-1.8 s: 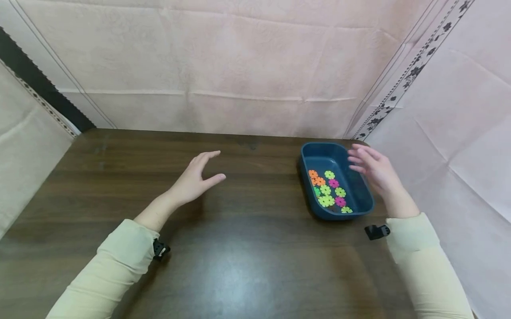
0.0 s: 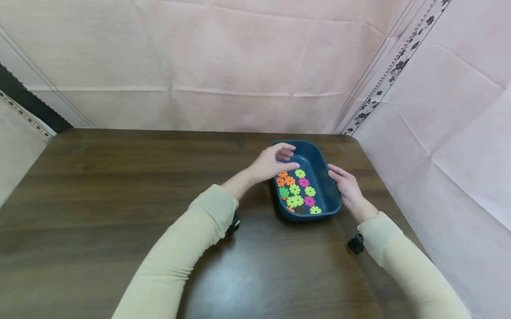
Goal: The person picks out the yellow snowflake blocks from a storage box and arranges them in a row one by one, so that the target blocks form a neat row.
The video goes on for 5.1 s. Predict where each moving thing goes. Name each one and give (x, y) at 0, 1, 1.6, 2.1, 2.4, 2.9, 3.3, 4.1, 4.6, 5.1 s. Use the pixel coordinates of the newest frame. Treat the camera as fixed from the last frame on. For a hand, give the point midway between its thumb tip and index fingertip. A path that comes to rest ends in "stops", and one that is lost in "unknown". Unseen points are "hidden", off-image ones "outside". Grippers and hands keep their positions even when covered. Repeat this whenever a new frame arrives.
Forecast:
yellow snowflake block: (295, 189) hidden hidden (302, 180) (298, 166) (270, 154) (254, 159) (239, 176) stops
left hand: (295, 157) (299, 182) (298, 182) (304, 175) (297, 161) (268, 150) (252, 154) (236, 171) (240, 171) (282, 156)

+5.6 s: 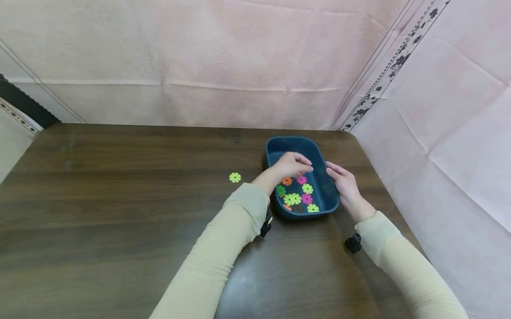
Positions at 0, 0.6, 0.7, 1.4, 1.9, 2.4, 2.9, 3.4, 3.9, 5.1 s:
yellow snowflake block: (307, 188) (307, 188) (307, 188) (307, 188) (311, 190) (309, 184) (307, 174) (296, 159) (266, 149) (220, 173)
left hand: (310, 167) (313, 177) (313, 180) (309, 190) (307, 191) (307, 181) (306, 171) (294, 155) (263, 146) (218, 171)

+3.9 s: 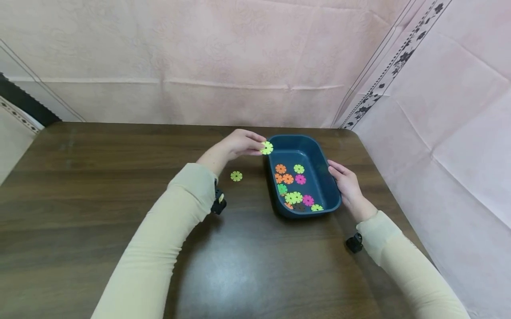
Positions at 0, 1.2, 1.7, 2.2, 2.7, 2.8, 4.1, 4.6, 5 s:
yellow snowflake block: (267, 148) (221, 172) (221, 176) stops
left hand: (263, 145) (218, 170) (220, 173) (219, 174) (267, 156) (281, 157) (295, 191) (296, 195) (298, 196)

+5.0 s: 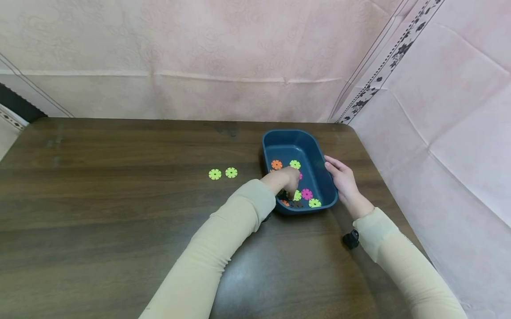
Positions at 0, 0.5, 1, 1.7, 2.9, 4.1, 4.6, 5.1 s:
yellow snowflake block: (293, 193) (298, 192) (301, 182) (274, 158) (203, 166) (197, 176) stops
left hand: (294, 193) (297, 190) (302, 178) (273, 154) (201, 163) (209, 155) (278, 146) (303, 172)

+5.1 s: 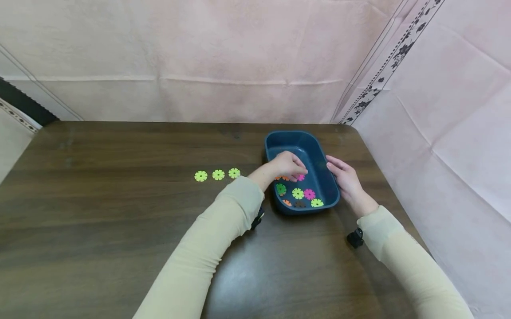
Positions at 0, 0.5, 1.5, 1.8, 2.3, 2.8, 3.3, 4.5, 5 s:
yellow snowflake block: (298, 193) (298, 193) (301, 194) (301, 194) (306, 188) (294, 170) (278, 154) (191, 162) (188, 173)
left hand: (304, 172) (302, 184) (299, 194) (299, 194) (306, 185) (294, 167) (276, 150) (189, 159) (185, 170)

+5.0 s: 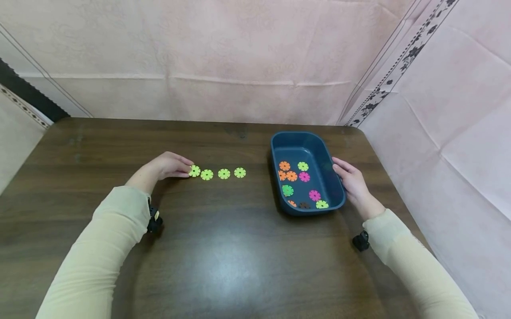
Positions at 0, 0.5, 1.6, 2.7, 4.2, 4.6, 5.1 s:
yellow snowflake block: (303, 166) (303, 166) (303, 166) (303, 166) (309, 176) (315, 168) (305, 154)
left hand: (191, 168) (191, 172) (283, 140) (304, 157) (305, 172) (314, 165) (303, 151)

